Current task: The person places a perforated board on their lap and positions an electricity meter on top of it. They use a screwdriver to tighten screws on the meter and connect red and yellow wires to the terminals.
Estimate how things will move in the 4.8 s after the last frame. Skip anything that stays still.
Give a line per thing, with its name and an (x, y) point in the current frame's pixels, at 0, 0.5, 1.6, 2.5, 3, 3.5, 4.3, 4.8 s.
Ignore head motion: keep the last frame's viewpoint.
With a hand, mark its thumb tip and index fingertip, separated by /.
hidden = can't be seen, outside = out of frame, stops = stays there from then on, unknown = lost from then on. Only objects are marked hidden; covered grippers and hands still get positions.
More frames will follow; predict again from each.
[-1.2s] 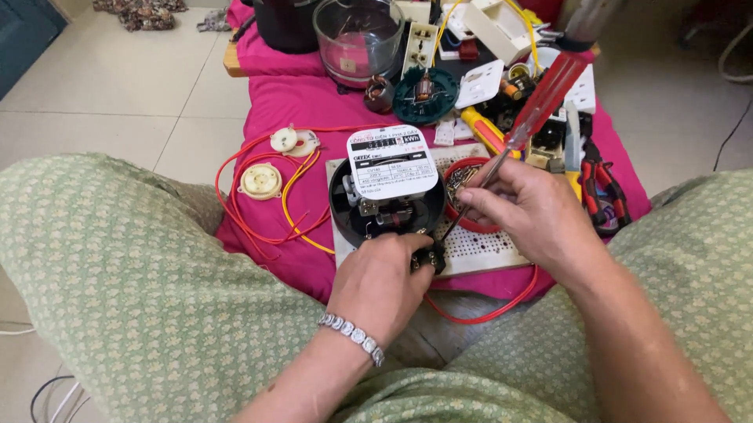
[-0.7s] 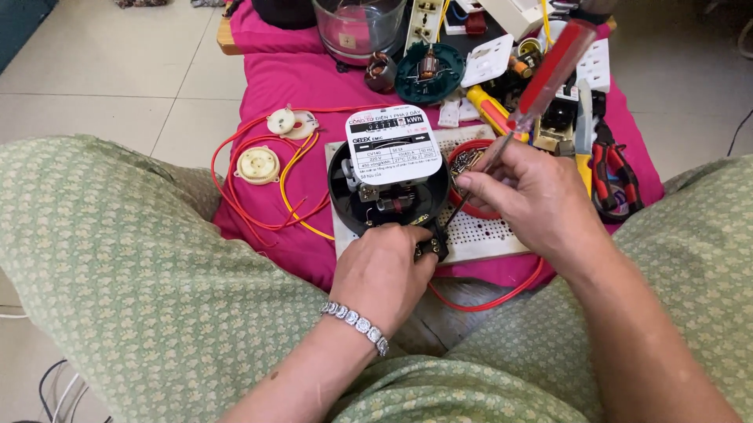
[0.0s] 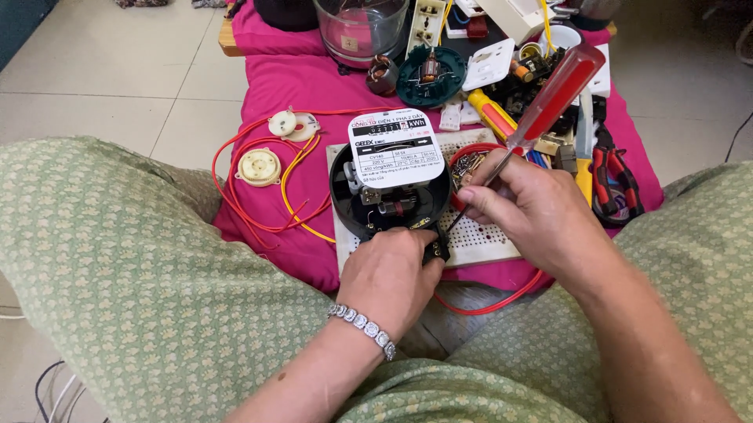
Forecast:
red-handled screwdriver: (525, 134) (516, 129) (501, 133) (498, 140) (496, 144) (503, 148) stops
left hand: (432, 265)/(427, 255) (440, 253)/(432, 244) (452, 230)/(441, 232) (438, 227)/(437, 239) stops
right hand: (469, 197)/(470, 193) (464, 196)/(468, 197) (470, 167)/(480, 120) (467, 171)/(475, 135) (466, 187)/(474, 150) (476, 182)/(485, 139) (478, 189)/(483, 159) (489, 183)/(490, 135)

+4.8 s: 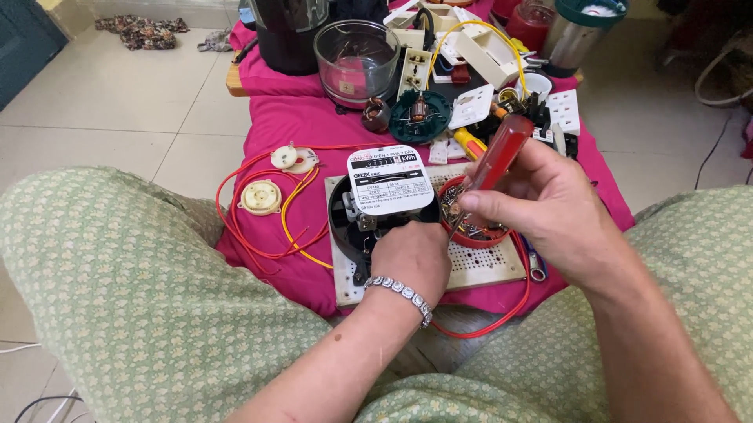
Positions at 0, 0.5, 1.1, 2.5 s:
red-handled screwdriver: (486, 177) (487, 176) (493, 176) (577, 152)
right hand: (472, 207)/(472, 165) (479, 204)/(470, 164) (473, 204)/(480, 172) (560, 154)/(569, 141)

